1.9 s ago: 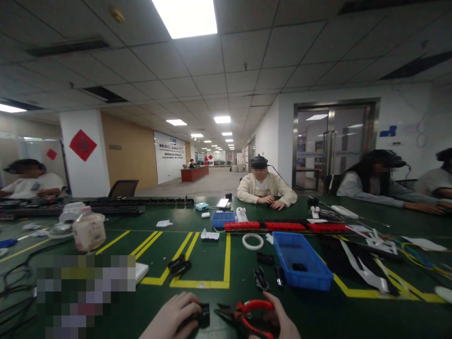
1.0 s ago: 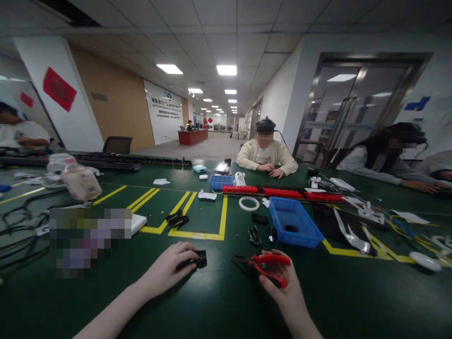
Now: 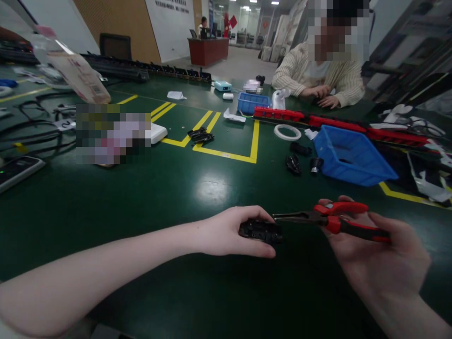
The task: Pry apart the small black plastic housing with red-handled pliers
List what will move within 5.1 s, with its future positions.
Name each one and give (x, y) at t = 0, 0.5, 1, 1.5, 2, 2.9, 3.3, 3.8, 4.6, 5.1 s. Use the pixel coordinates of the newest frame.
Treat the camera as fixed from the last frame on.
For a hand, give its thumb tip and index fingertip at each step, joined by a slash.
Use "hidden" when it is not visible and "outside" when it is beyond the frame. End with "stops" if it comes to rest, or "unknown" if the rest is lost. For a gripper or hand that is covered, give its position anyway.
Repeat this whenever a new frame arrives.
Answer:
red-handled needle-nose pliers: (328, 218) (317, 223) (323, 222) (319, 222) (320, 223) (311, 226) (314, 224) (309, 225) stops
left hand: (276, 257)/(277, 232) (275, 252)/(278, 233) (275, 252)/(276, 231) (275, 248)/(276, 230) (274, 244)/(272, 233) (270, 247)/(265, 228) (271, 246)/(266, 227) (269, 250)/(264, 227) stops
right hand: (368, 211)/(349, 200) (361, 208)/(341, 204) (365, 205)/(340, 204) (356, 204)/(337, 204) (360, 208)/(343, 206) (329, 222)/(325, 205) (333, 219)/(329, 202) (327, 219)/(322, 205) stops

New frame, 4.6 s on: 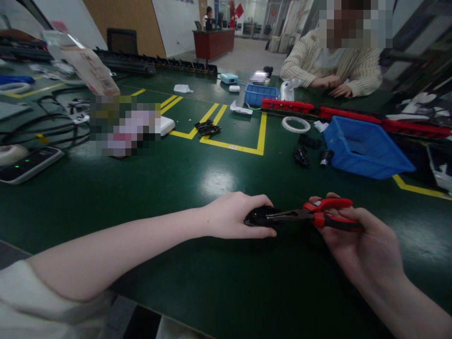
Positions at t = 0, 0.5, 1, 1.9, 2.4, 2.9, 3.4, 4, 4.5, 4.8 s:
red-handled needle-nose pliers: (317, 215) (317, 214) (317, 214) (319, 213) (327, 208) (326, 214) (329, 217) (316, 219) (313, 218) (321, 214)
left hand: (276, 237)/(271, 216) (275, 238)/(272, 216) (275, 237)/(272, 215) (274, 235)/(272, 214) (270, 234)/(273, 213) (270, 235)/(272, 214) (266, 235)/(271, 210) (265, 237)/(270, 213) (265, 238)/(271, 214) (269, 234)/(271, 211)
right hand: (336, 207)/(330, 194) (337, 206)/(330, 193) (336, 205)/(331, 193) (339, 204)/(335, 192) (359, 200)/(348, 188) (354, 206)/(355, 189) (357, 208)/(361, 190) (343, 211)/(343, 193) (335, 212)/(342, 194) (345, 204)/(349, 189)

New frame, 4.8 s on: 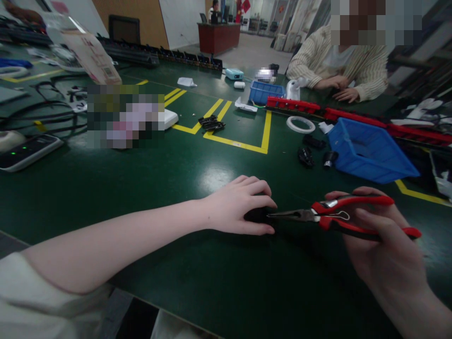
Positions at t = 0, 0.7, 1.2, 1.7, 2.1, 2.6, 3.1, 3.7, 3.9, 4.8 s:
red-handled needle-nose pliers: (327, 215) (331, 208) (306, 216) (313, 222) (317, 212) stops
small black plastic housing: (258, 216) (267, 227) (267, 227) (267, 227) (267, 227) (267, 227) (267, 227) (270, 215) (273, 220) (273, 228)
thin metal pin: hidden hidden hidden hidden hidden hidden (282, 220) (287, 232) (289, 234) (285, 238)
left hand: (272, 233)/(275, 210) (269, 214)/(263, 212) (268, 212)/(268, 211) (266, 216)/(266, 216) (269, 219)/(269, 218) (273, 222)/(274, 222) (268, 237)/(280, 208) (269, 229)/(274, 207) (274, 236)/(284, 210) (287, 257)/(285, 220)
right hand: (352, 206)/(356, 192) (361, 203)/(372, 189) (299, 236)/(292, 220) (289, 259)/(279, 221) (288, 240)/(281, 219) (279, 230)/(277, 228) (291, 226)/(286, 224) (299, 238)/(295, 236) (300, 238)/(298, 238) (300, 242)/(294, 239)

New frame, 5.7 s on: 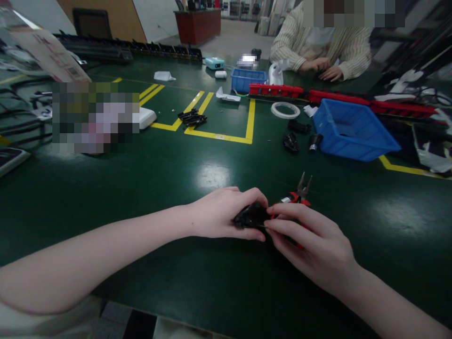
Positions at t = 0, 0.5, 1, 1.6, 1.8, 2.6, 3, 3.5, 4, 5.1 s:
left hand: (266, 244)/(265, 212) (266, 247)/(266, 214) (266, 245)/(269, 213) (259, 237)/(270, 212) (254, 230)/(267, 213) (262, 245)/(259, 215) (263, 244)/(255, 218) (262, 245)/(254, 220) (260, 239)/(253, 214) (262, 240)/(244, 213)
right hand: (274, 229)/(267, 227) (274, 230)/(267, 226) (274, 228)/(267, 226) (270, 226)/(265, 224) (268, 226)/(263, 225) (274, 222)/(272, 227) (271, 227)/(269, 232) (266, 229)/(262, 228) (264, 229)/(261, 233) (265, 224)/(261, 228)

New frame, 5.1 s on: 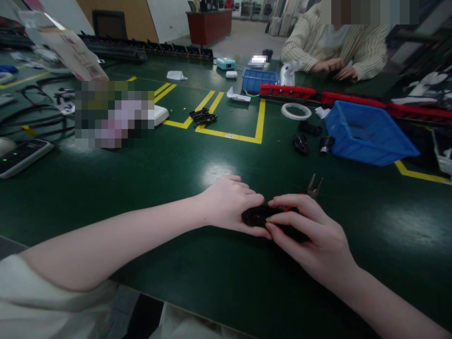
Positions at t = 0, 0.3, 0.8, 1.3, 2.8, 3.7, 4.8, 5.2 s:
red-handled needle-nose pliers: (309, 196) (309, 196) (306, 203) (296, 198) (292, 194) (290, 197) (288, 193) (286, 193)
small black plastic housing: (258, 217) (261, 225) (256, 196) (255, 193) (244, 187) stops
left hand: (271, 239)/(252, 211) (282, 250)/(255, 216) (267, 209)/(260, 190) (264, 207)/(263, 181) (249, 200)/(251, 182) (250, 199)/(250, 182) stops
right hand: (274, 223)/(271, 226) (280, 231)/(274, 234) (289, 214)/(307, 190) (266, 218)/(291, 181) (302, 208)/(300, 185) (299, 211)/(297, 189) (291, 206)/(286, 182) (281, 202)/(279, 183)

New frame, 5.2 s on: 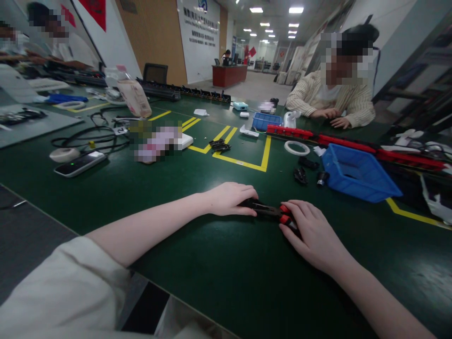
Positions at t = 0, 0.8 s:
right hand: (281, 223)/(280, 206) (285, 213)/(285, 207)

